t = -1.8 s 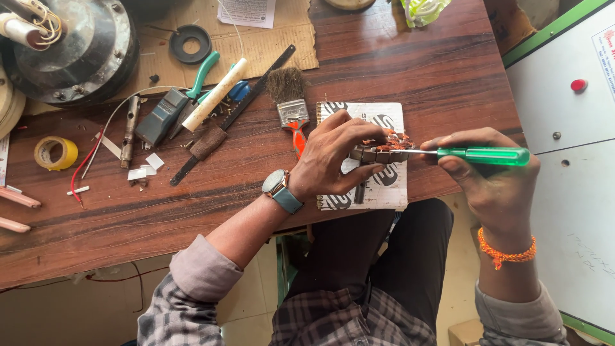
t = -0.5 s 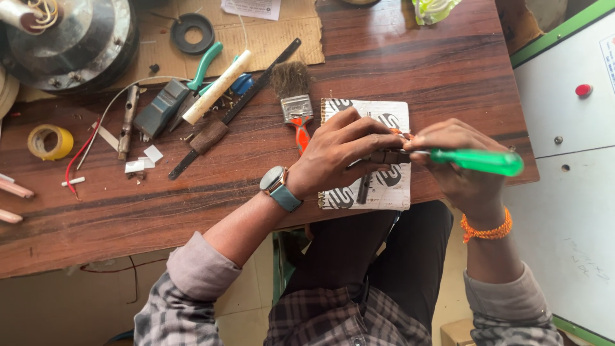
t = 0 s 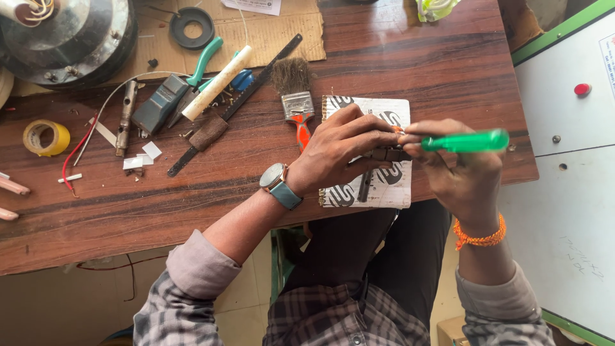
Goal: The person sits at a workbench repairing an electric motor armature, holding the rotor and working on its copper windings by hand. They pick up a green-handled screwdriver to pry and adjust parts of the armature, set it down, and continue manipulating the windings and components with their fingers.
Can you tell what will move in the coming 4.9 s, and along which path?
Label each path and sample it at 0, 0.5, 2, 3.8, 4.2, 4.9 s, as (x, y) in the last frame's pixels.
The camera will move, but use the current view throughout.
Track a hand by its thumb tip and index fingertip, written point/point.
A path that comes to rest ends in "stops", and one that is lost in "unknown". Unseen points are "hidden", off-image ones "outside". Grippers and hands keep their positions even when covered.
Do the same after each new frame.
green-handled screwdriver: (454, 143) (474, 163) (472, 141) hidden hidden hidden
cream plastic tube: (218, 83) (218, 83) (218, 83) (185, 97) (359, 289) hidden
left hand: (389, 170)/(403, 138) (394, 165)/(411, 134) (396, 165)/(408, 116) (208, 112)/(179, 83) (374, 289)/(369, 259) (325, 262)/(327, 250)
right hand: (409, 145)/(416, 130) (429, 158)/(442, 145) (426, 139)/(436, 129) (528, 205)/(513, 202) (371, 303)/(375, 271) (350, 227)/(353, 234)

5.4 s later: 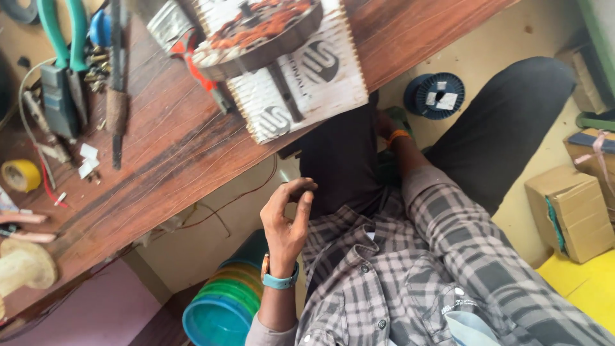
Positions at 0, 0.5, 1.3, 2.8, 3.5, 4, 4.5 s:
green-handled screwdriver: hidden outside outside outside outside (406, 81) (323, 65)
left hand: (308, 191)/(307, 181) (369, 187)/(370, 172) (368, 224)/(376, 200) (317, 126)/(303, 122) (319, 106)/(318, 93) (276, 110)/(286, 99) (268, 107)/(279, 95)
right hand: (360, 113)/(352, 97) (357, 91)/(355, 86) (426, 248)/(408, 241) (507, 50)/(503, 60) outside (443, 79)/(409, 58) (453, 34)/(371, 47)

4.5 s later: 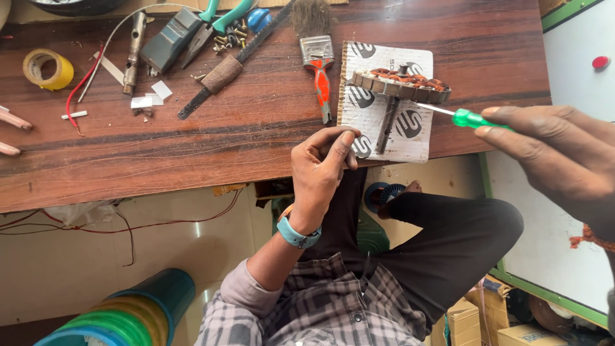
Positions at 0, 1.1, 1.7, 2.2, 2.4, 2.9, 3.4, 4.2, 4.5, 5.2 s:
green-handled screwdriver: (468, 118) (461, 103) (462, 98) (542, 48) (536, 66) (529, 73) stops
left hand: (350, 136)/(358, 132) (362, 164)/(373, 161) (370, 170)/(382, 168) (375, 182)/(387, 179) (375, 187)/(387, 185) (364, 203)/(371, 198) (365, 186)/(367, 170) (396, 136)/(412, 123) (401, 127)/(394, 120) (385, 105)/(381, 113)
right hand: (522, 140)/(485, 124) (501, 113)/(480, 89) (492, 123)/(458, 87) (559, 75)/(568, 57) (540, 74)/(558, 66) (431, 140)/(416, 124) (425, 132)/(426, 125) (410, 159)/(409, 149) (427, 129)/(431, 121) (416, 47)/(417, 44)

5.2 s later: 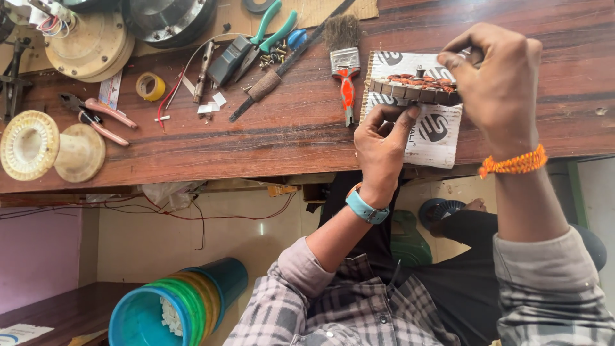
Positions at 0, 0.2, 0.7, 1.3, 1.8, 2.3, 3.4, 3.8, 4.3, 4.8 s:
left hand: (412, 110)/(410, 118) (417, 114)/(401, 96) (428, 112)/(439, 84) (424, 113)/(413, 114) (416, 110)/(406, 112) (412, 107)/(404, 109) (415, 115)/(433, 81) (422, 116)/(441, 80) (423, 112)/(453, 97) (433, 116)/(415, 115)
right hand: (445, 51)/(446, 49) (454, 62)/(459, 56) (442, 119)/(450, 115) (462, 119)/(466, 121) (419, 66)/(423, 63) (424, 70)/(432, 63) (494, 97)/(503, 97) (475, 123)/(484, 120) (433, 150)/(431, 145) (446, 133)/(453, 131)

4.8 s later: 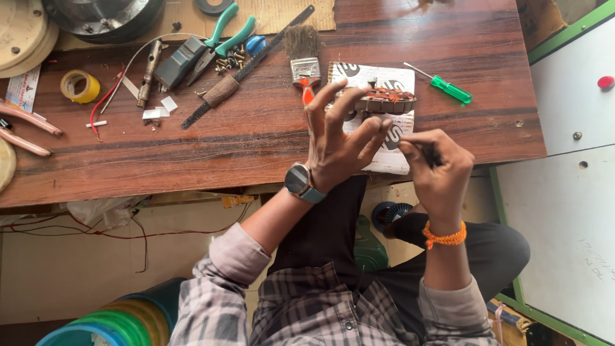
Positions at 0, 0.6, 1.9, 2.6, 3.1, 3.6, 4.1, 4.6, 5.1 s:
left hand: (389, 125)/(374, 125) (403, 128)/(389, 127) (406, 130)/(403, 92) (404, 131)/(412, 115) (409, 140)/(403, 130) (393, 121)/(381, 121) (388, 116)/(381, 113) (403, 121)/(398, 94) (398, 120)/(399, 119)
right hand: (401, 142)/(406, 140) (419, 129)/(425, 132) (423, 91)/(429, 87) (402, 143)/(404, 144) (391, 161)/(397, 157) (418, 95)/(425, 100) (402, 71)/(408, 69) (409, 113)/(414, 110) (394, 154)/(399, 151)

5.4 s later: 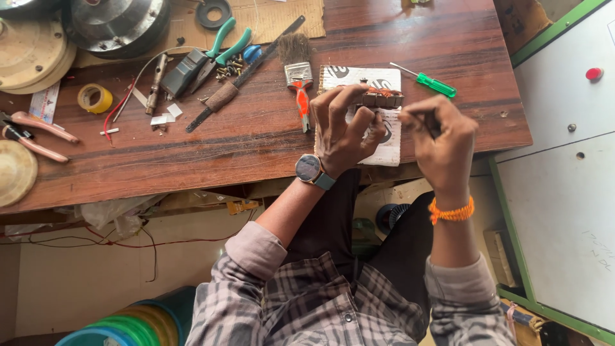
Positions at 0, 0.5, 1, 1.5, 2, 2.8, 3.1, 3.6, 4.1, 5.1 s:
left hand: (376, 114)/(366, 119) (373, 112)/(366, 113) (389, 113)/(378, 90) (394, 116)/(396, 83) (391, 115)/(397, 98) (377, 109)/(364, 110) (375, 108)/(367, 109) (382, 115)/(378, 104) (391, 115)/(384, 95) (376, 109)/(367, 110)
right hand: (403, 108)/(407, 111) (369, 74)/(380, 75) (385, 75)/(395, 75) (401, 97)/(409, 96) (389, 128)/(394, 125) (390, 79)/(397, 82) (376, 75)/(390, 75) (395, 70)/(404, 72) (398, 117)/(408, 116) (386, 74)/(397, 77)

